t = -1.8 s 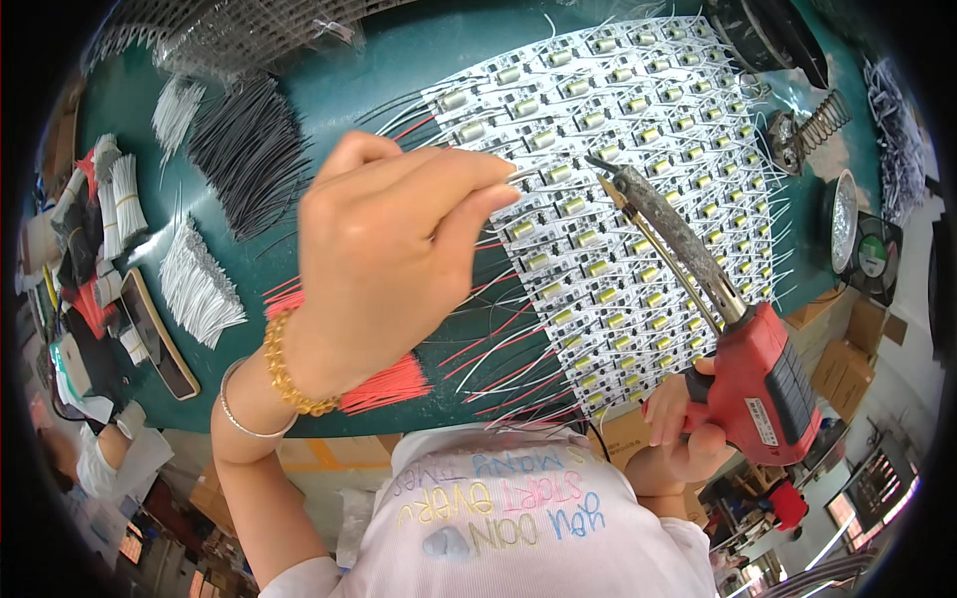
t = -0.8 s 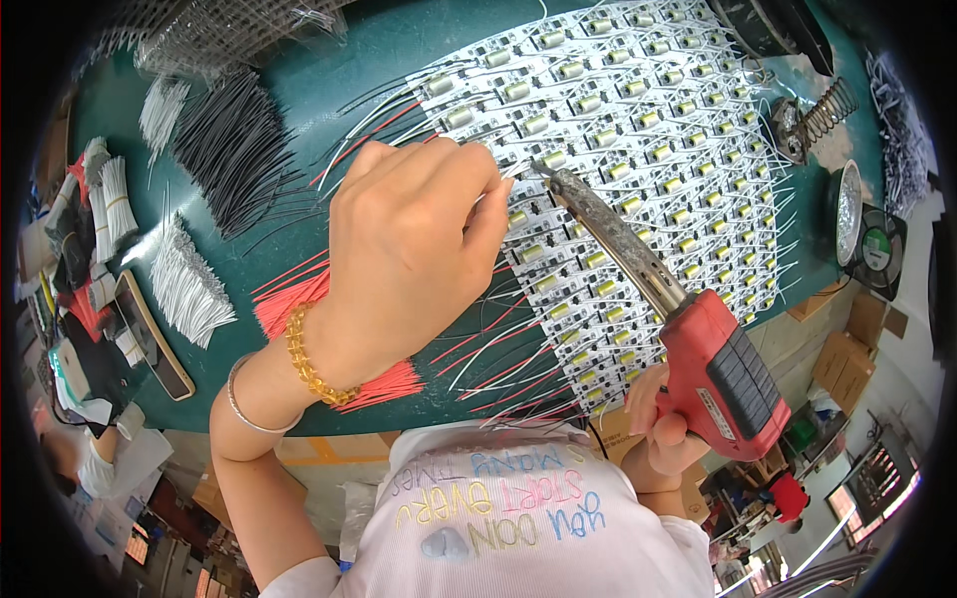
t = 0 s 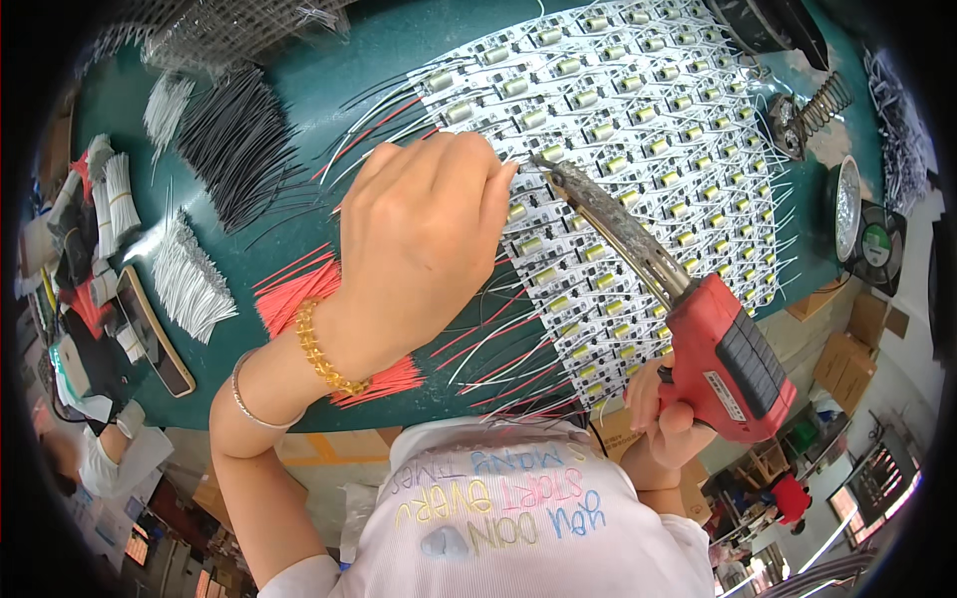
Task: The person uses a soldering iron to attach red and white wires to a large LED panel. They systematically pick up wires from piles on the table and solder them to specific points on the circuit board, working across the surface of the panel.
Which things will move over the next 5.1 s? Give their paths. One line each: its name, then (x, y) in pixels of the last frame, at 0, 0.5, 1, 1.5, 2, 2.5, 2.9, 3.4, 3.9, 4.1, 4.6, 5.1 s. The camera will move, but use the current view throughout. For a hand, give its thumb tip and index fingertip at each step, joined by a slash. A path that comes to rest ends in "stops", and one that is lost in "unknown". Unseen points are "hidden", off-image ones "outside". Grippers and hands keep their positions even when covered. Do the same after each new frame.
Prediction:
red soldering gun: hidden hidden (720, 314) (729, 353) (691, 341) (714, 349) (731, 372) (686, 366) (704, 365) (725, 386) (690, 384) (704, 394)
small bunch of white wires: hidden hidden (490, 174) (493, 214) (498, 221) (500, 219) (520, 204) (521, 241) (520, 243) (521, 254) (524, 280) (524, 282)
left hand: (500, 171)/(485, 186) (500, 172)/(486, 191) (469, 184)/(461, 187) (510, 207)/(492, 207) (508, 208)/(488, 214) (508, 208)/(488, 214) (512, 214)/(498, 216) (517, 231)/(513, 235) (520, 230)/(517, 233) (524, 252)/(525, 257) (544, 262)/(528, 278) (544, 263)/(526, 281)

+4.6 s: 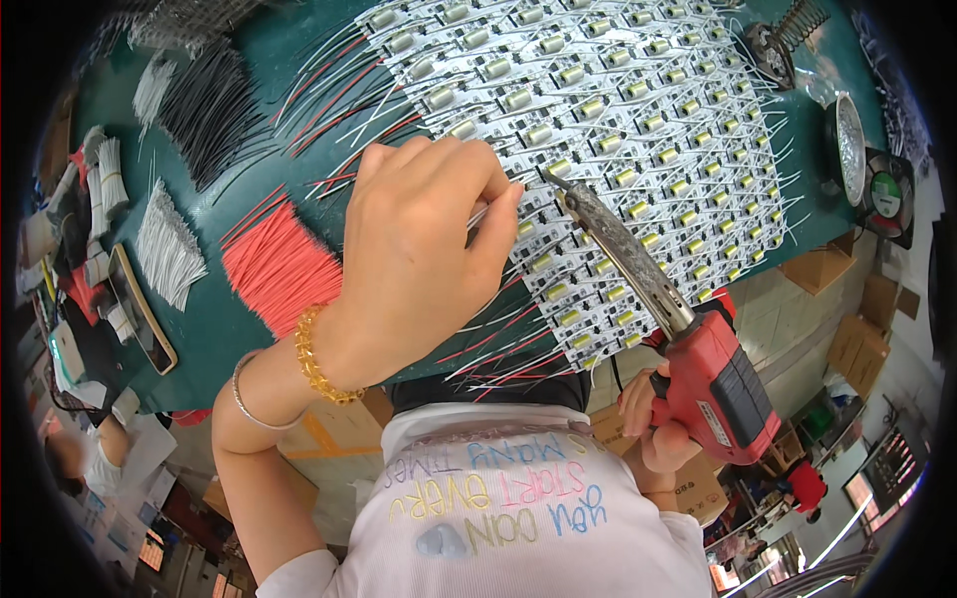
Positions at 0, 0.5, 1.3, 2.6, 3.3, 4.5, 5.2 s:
red soldering gun: (697, 341) (714, 354) (700, 361) (756, 318) (745, 336) (701, 410) (683, 388)
small bunch of white wires: hidden hidden hidden hidden (242, 275) (549, 254) (544, 255)
left hand: (506, 193)/(488, 208) (507, 193)/(484, 210) (520, 228)/(515, 228) (169, 256)/(157, 244) (235, 296)/(228, 291) (543, 266)/(529, 287) (542, 264)/(525, 288)
right hand: (666, 438)/(661, 351) (655, 444)/(671, 353) (655, 455)/(666, 371) (730, 416)/(715, 314) (713, 433)/(694, 332) (666, 487)/(671, 381) (633, 461)/(642, 389)

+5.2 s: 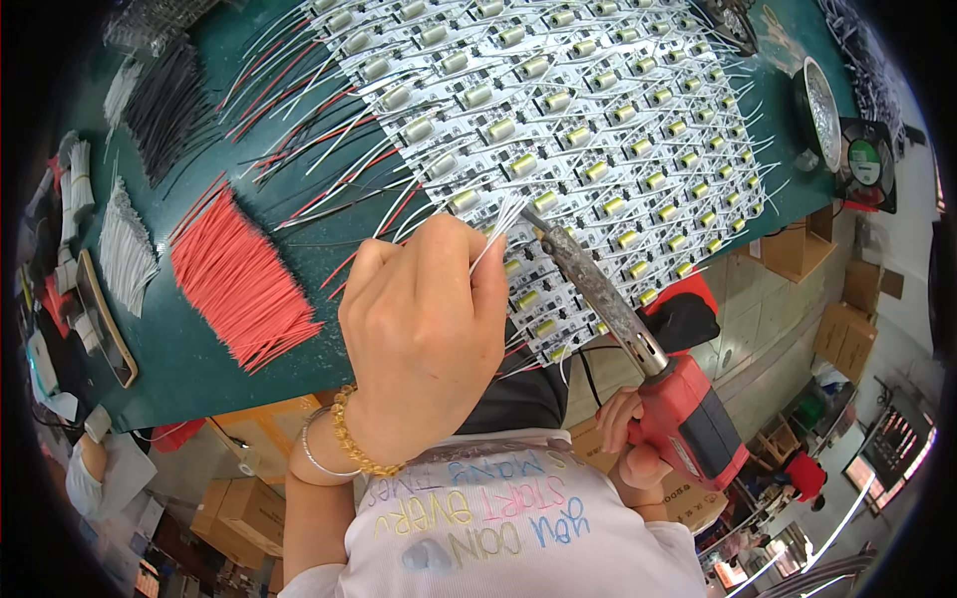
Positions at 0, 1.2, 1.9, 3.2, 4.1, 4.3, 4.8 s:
red soldering gun: (668, 383) (677, 388) (723, 400) (674, 396) (719, 405) (726, 416) (671, 416)
small bunch of white wires: (495, 233) (502, 234) (539, 273) (518, 267) (514, 263) (527, 287) (508, 295)
left hand: (494, 244)/(474, 269) (492, 251)/(483, 271) (520, 286)/(506, 306) (515, 277)/(499, 308) (512, 276)/(498, 297) (515, 289)/(511, 299) (518, 290)/(502, 299)
right hand: (620, 467)/(623, 388) (657, 471)/(640, 373) (689, 483)/(675, 374) (626, 481)/(629, 395) (659, 480)/(657, 416) (668, 492)/(665, 424) (639, 493)/(635, 418)

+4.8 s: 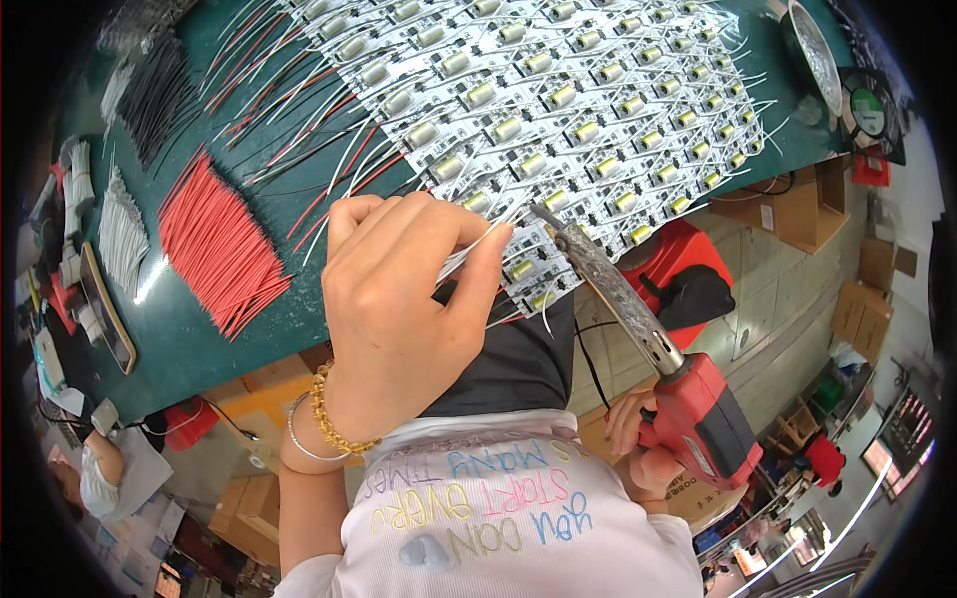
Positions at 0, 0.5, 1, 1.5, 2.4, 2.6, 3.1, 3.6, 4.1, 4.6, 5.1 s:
red soldering gun: (683, 384) (705, 392) (711, 415) (687, 402) (690, 409) (695, 411) (716, 420) (686, 431) (673, 421) (675, 422) (682, 430)
small bunch of white wires: (481, 239) (483, 242) (513, 262) (506, 266) (506, 265) (507, 264) (545, 289) (528, 296) stops
left hand: (493, 234)/(475, 243) (493, 234)/(476, 247) (516, 258)/(505, 271) (517, 256)/(503, 271) (520, 257)/(500, 269) (517, 257)/(502, 269) (526, 305)/(524, 291) (540, 287)/(523, 304) stops
right hand: (650, 473)/(645, 388) (675, 488)/(661, 384) (668, 499)/(661, 400) (638, 489)/(643, 407) (635, 485)/(644, 405) (664, 497)/(658, 401) (667, 501)/(659, 404) (653, 506)/(647, 420) (634, 490)/(631, 427) (650, 499)/(624, 438) (656, 497)/(648, 412)

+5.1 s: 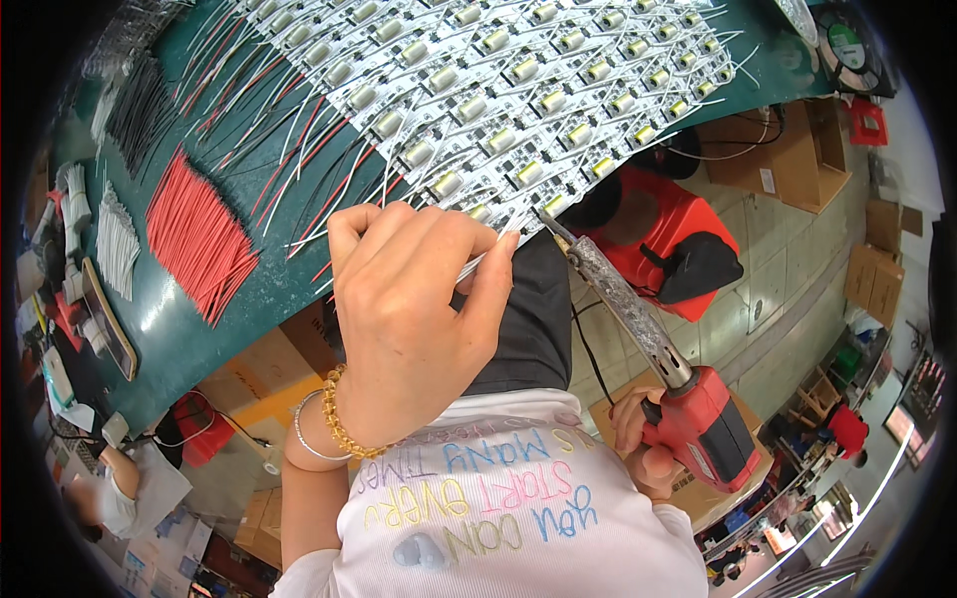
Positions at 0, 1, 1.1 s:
red soldering gun: (689, 395) (733, 259) (736, 259)
left hand: (497, 241)/(485, 262) (139, 190)/(130, 183) (159, 161)/(152, 149)
right hand: (667, 471)/(651, 379) (723, 369)/(694, 271) (722, 367)/(695, 271)

